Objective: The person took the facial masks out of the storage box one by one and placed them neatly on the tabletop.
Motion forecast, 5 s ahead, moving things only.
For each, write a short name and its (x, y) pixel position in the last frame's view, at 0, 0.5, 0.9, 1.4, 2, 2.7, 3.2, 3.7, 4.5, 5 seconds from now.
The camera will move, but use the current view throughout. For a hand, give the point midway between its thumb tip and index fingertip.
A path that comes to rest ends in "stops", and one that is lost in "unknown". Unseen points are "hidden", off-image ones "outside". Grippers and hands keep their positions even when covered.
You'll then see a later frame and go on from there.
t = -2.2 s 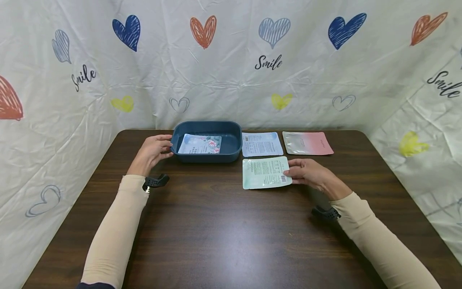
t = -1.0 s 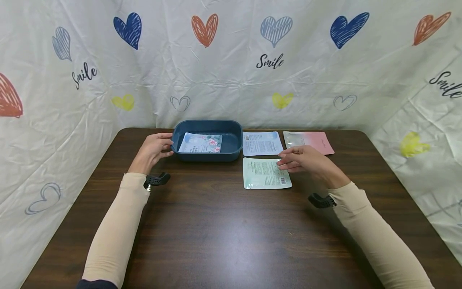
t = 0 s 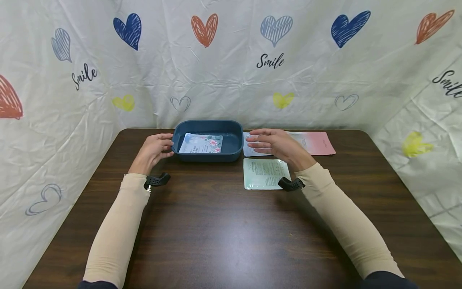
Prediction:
blue floral face mask packet: (201, 144) (201, 144) (201, 144) (201, 144) (201, 144) (200, 144) (199, 143) (199, 141) (202, 135) (211, 132)
right hand: (259, 136) (246, 130) (238, 128) (229, 129) (220, 136) (220, 136) (221, 132) (217, 135) (223, 129) (234, 127)

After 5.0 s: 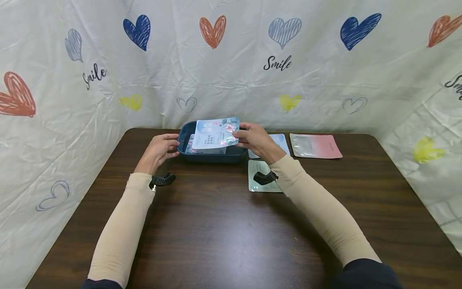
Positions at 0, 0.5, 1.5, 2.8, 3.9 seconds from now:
blue floral face mask packet: (217, 133) (236, 136) (276, 147) (315, 166) (325, 176)
right hand: (239, 129) (259, 133) (301, 143) (342, 162) (354, 171)

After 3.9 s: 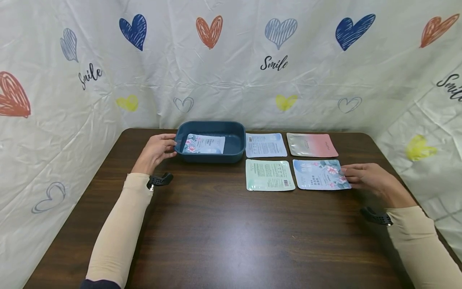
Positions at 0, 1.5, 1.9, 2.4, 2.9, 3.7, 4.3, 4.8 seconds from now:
right hand: (350, 170) (294, 141) (272, 137) (250, 129) (236, 125) (224, 132) stops

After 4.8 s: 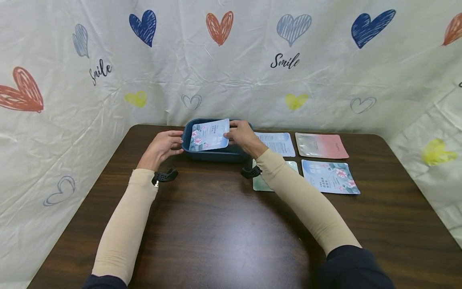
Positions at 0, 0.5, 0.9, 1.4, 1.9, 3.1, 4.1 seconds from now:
blue floral face mask packet: (210, 136) (222, 132) (237, 135) (255, 147) (272, 159) (279, 210) (285, 219)
right hand: (230, 130) (246, 126) (261, 130) (282, 142) (301, 155) (306, 204) (311, 215)

